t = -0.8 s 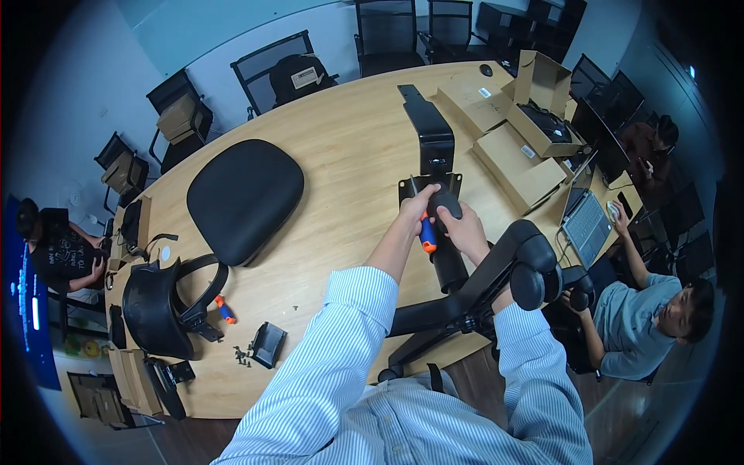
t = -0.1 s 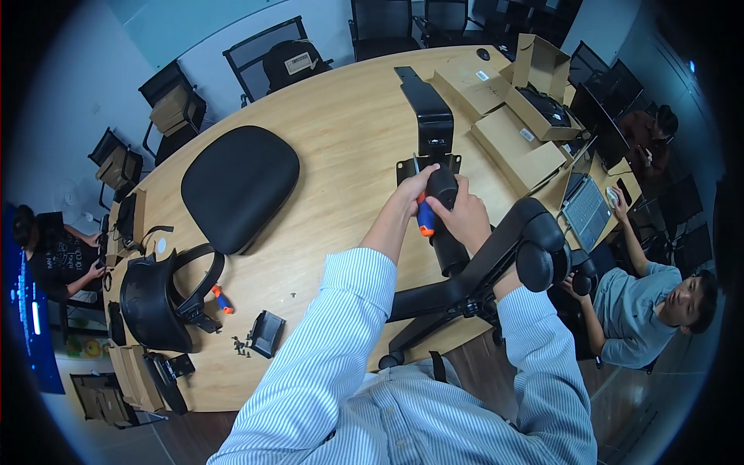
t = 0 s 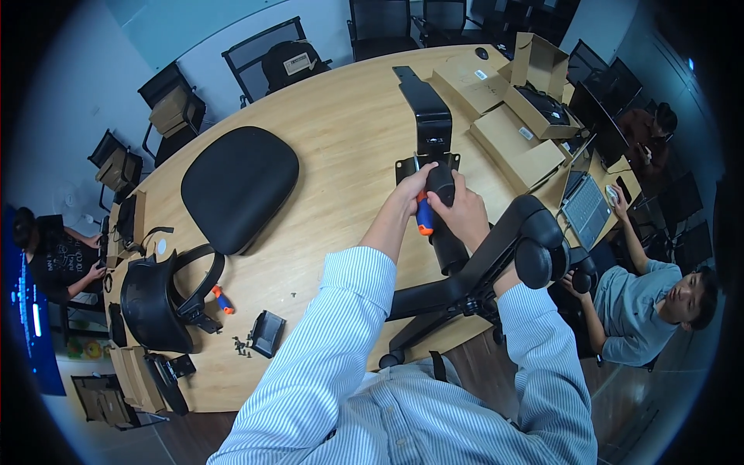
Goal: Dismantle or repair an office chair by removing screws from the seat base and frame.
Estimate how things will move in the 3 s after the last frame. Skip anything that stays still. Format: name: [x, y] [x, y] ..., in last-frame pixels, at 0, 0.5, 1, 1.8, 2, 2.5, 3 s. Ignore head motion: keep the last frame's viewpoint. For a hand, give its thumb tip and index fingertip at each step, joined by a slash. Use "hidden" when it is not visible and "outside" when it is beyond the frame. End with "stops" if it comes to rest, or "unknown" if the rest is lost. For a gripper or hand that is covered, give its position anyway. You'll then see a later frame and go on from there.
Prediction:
blue and orange screwdriver: [423, 212] [425, 213] [425, 213] [409, 219] [395, 207] [391, 163] [399, 160]
left hand: [434, 162]/[439, 176] [434, 165]/[439, 175] [436, 167]/[435, 182] [432, 178]/[433, 189] [408, 183]/[413, 184] [417, 158]/[419, 162] [421, 162]/[421, 161]
right hand: [430, 198]/[453, 172] [444, 183]/[445, 191] [439, 204]/[454, 181] [439, 199]/[449, 179] [448, 207]/[446, 168] [446, 215]/[444, 175] [436, 197]/[451, 192]

